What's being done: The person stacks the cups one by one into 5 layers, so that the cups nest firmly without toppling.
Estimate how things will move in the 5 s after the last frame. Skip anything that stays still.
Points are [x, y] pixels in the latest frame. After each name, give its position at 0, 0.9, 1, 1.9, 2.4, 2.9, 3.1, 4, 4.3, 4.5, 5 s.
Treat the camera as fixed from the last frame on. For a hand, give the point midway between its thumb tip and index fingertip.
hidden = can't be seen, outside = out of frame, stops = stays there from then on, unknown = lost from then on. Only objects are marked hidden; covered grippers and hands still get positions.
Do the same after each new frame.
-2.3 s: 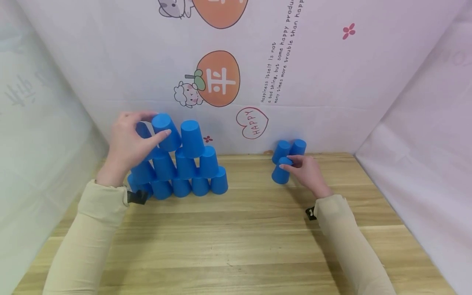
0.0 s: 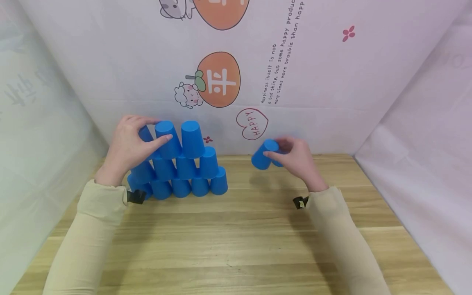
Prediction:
blue plastic cup: [265, 155] [188, 104] [184, 107] [176, 110] stops
left hand: [169, 129] [169, 128] [169, 128] [168, 128] [167, 127] [157, 124] [168, 131] [264, 175] [266, 167] [264, 163] [262, 163]
right hand: [272, 147] [197, 89] [190, 91] [174, 92] [176, 95] [205, 94] [227, 97] [308, 136] [307, 143] [305, 144] [294, 145]

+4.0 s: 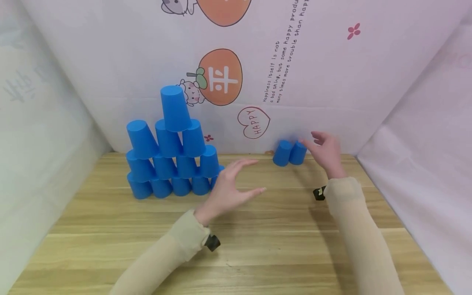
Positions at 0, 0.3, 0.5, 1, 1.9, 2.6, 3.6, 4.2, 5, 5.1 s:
blue plastic cup: [282, 153] [282, 153] [282, 153] [281, 153] [262, 155] [265, 165] [282, 148] [235, 139] [125, 109] [124, 105]
blue plastic cup: [298, 152] [298, 152] [300, 152] [294, 151] [276, 160] stops
left hand: [266, 175] [267, 167] [266, 163] [264, 162] [265, 152] [269, 158] [279, 141] [234, 135] [123, 97] [123, 89]
right hand: [311, 135] [310, 143] [307, 144] [296, 145] [277, 155] stops

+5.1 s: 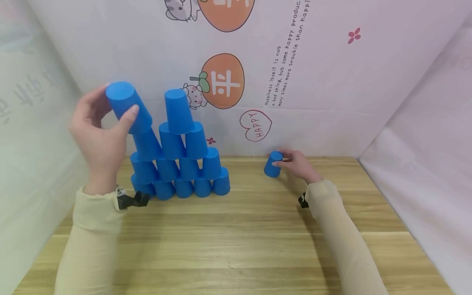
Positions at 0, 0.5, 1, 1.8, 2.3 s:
blue plastic cup: [130, 108] [150, 108] stops
blue plastic cup: [274, 164] [274, 164] [272, 167] [259, 147] [234, 97]
left hand: [129, 93] [147, 93] [148, 94] [150, 101] [152, 103]
right hand: [279, 157] [280, 158] [275, 163] [263, 148] [237, 96]

